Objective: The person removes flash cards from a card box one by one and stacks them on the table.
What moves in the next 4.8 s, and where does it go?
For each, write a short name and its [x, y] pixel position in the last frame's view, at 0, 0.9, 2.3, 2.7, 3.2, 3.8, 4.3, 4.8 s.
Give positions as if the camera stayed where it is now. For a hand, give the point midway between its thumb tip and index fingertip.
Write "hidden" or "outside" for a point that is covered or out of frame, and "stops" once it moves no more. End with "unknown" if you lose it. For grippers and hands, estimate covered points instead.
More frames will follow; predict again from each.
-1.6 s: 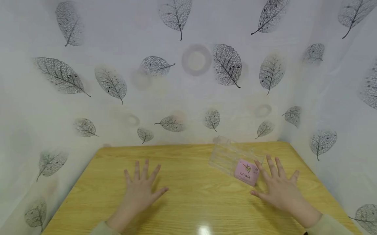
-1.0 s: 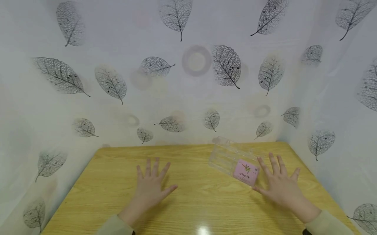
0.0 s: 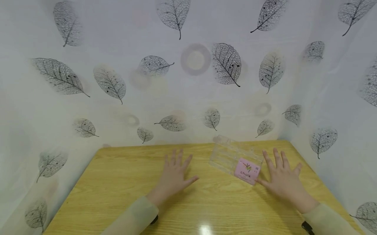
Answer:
clear plastic card box: [236, 161] [236, 161] [235, 160] [235, 160] [234, 160] [233, 160] [231, 160] [228, 161]
pink chalk flash card: [247, 171] [247, 171] [247, 171] [247, 171] [246, 170] [244, 170] [242, 169] [238, 168]
left hand: [195, 166] [211, 157] [222, 155] unknown
right hand: [259, 164] [258, 160] [252, 161] [252, 161] [251, 160] [249, 160] [246, 160] [242, 160]

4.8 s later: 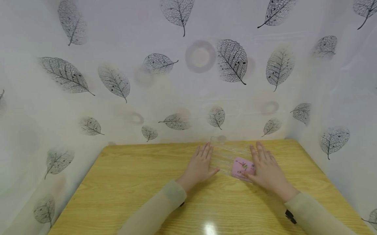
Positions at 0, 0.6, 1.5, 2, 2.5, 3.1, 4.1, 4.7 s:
clear plastic card box: [233, 161] [226, 162] [211, 166] [205, 168] [205, 168] [204, 168] [201, 171] hidden
pink chalk flash card: [243, 168] [238, 170] [224, 174] [218, 175] [218, 175] [216, 176] [212, 178] hidden
left hand: [216, 158] [209, 162] [194, 171] [190, 171] [192, 167] [197, 159] [195, 165] unknown
right hand: [247, 160] [241, 160] [226, 163] [220, 165] [221, 165] [219, 166] [215, 168] unknown

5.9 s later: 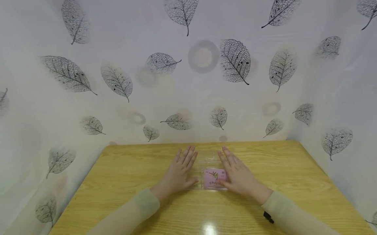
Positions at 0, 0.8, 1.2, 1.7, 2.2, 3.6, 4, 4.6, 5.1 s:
right hand: [218, 167] [222, 162] [225, 159] [227, 160] [229, 162] [226, 169] [226, 170] stops

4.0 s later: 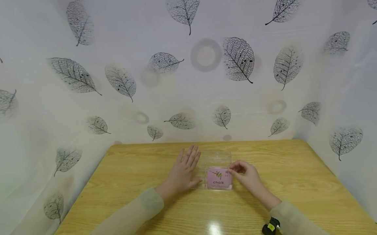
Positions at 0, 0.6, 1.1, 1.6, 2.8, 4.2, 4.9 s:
pink chalk flash card: [219, 178] [219, 178] [219, 178] [220, 177] [221, 174] [232, 170] [241, 168]
right hand: [229, 170] [229, 172] [229, 172] [230, 171] [232, 167] [242, 161] [252, 161]

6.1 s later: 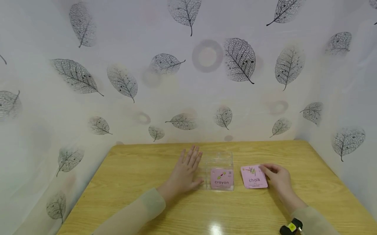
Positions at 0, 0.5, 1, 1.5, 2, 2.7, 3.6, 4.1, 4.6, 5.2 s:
right hand: [261, 167] [264, 168] [265, 166] [260, 164] [253, 164] [243, 166] [234, 171] [233, 171] stops

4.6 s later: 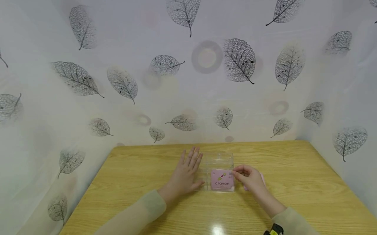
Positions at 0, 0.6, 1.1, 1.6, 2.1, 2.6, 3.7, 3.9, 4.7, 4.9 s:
pink crayon flash card: [223, 180] [223, 180] [223, 179] [223, 178] [223, 178] [223, 176] [227, 172] [228, 172] [234, 172] [235, 171]
right hand: [233, 173] [232, 173] [232, 173] [232, 172] [233, 171] [233, 170] [238, 166] [239, 166] [245, 165] [245, 165]

